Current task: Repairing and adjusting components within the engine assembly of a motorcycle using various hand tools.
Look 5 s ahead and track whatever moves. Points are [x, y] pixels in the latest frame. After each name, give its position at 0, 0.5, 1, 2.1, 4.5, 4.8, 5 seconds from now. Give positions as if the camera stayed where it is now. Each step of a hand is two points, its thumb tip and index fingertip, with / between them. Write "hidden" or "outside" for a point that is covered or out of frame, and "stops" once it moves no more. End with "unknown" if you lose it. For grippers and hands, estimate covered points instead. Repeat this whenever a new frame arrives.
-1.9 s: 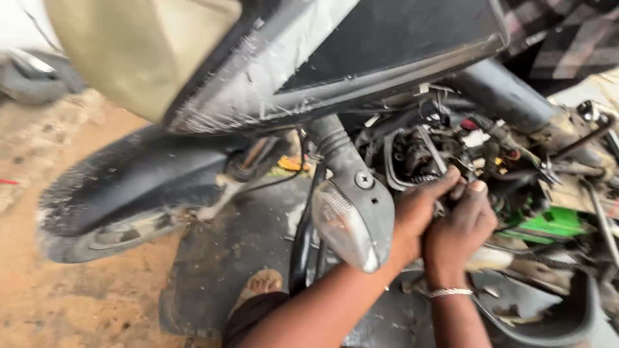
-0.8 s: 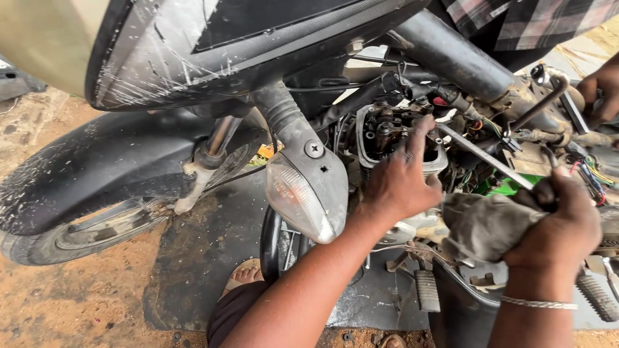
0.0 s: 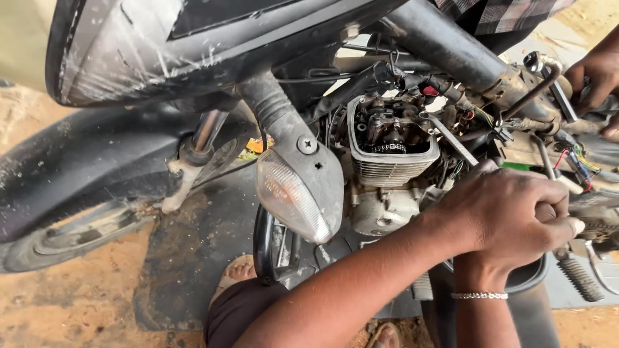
steel ring spanner: [462, 150] [457, 137] [443, 145] [417, 122] hidden hidden hidden
dirty grey rag: [489, 210] [465, 209] [439, 208] hidden hidden hidden outside
left hand: [567, 224]/[548, 226] [547, 225]/[538, 226] [359, 135]/[370, 93] [481, 160]/[497, 137] [390, 154]/[385, 136] [385, 146]/[393, 136] [389, 156]/[396, 141]
right hand: [562, 211]/[529, 211] [537, 216]/[521, 218] [525, 166]/[514, 184] [506, 171]/[488, 171] unknown

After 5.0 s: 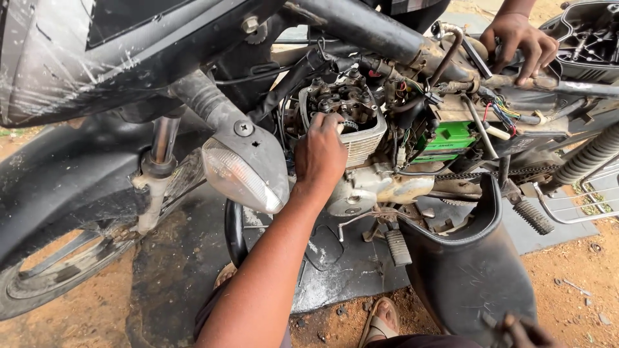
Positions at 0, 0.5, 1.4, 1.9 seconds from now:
dirty grey rag: [495, 336] [441, 308] [391, 280] [361, 277]
right hand: [509, 318]/[508, 322] [435, 258]/[436, 251] [381, 238]/[383, 226] [346, 235]/[347, 226]

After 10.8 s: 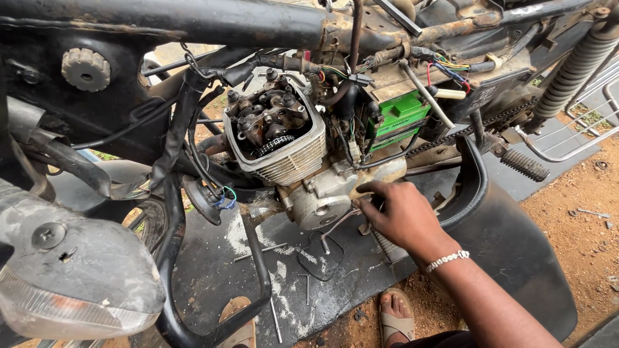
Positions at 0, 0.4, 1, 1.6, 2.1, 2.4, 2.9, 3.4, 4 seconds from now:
black smartphone: hidden hidden [375, 310] [380, 325] [373, 322] stops
right hand: [359, 203]/[362, 192] [322, 346]/[307, 328] [431, 321]/[374, 295] outside/[376, 303] outside/[373, 304] outside/[373, 302] outside/[373, 302] outside/[382, 299] outside/[380, 307]

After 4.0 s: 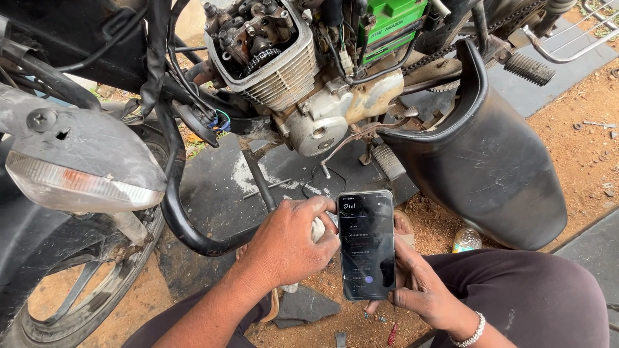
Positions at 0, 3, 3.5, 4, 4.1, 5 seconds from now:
red-handled groove-joint pliers: hidden outside [246, 276] [379, 243] [380, 243] [375, 206]
left hand: [331, 241]/[333, 215] outside [173, 298]/[193, 282] [368, 289]/[368, 286] [364, 284]/[360, 282] [345, 233]/[343, 232]

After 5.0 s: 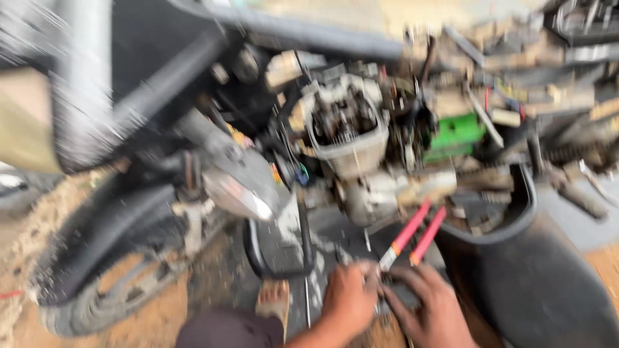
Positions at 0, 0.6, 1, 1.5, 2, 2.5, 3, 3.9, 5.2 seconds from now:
dirty grey rag: hidden hidden hidden [369, 293] [377, 305] [381, 277] [345, 266] [364, 320] [363, 327]
red-handled groove-joint pliers: [406, 251] [387, 241] [391, 242] [397, 247] [426, 246] [414, 265] [403, 265] [395, 261] [387, 264]
left hand: [376, 269]/[375, 270] [367, 259]/[368, 263] [366, 260]/[366, 260] [366, 265]/[365, 262] [383, 273]/[384, 265] [403, 280]/[397, 270] [373, 267]/[385, 260] [380, 263]/[383, 245] [378, 263]/[379, 247]
right hand: [387, 290]/[391, 272] [379, 276]/[386, 253] [379, 276]/[382, 257] [382, 282]/[388, 265] [450, 237]/[453, 230] [426, 242]/[407, 227] [493, 277]/[440, 256] [429, 276]/[425, 262] [412, 273]/[414, 264]

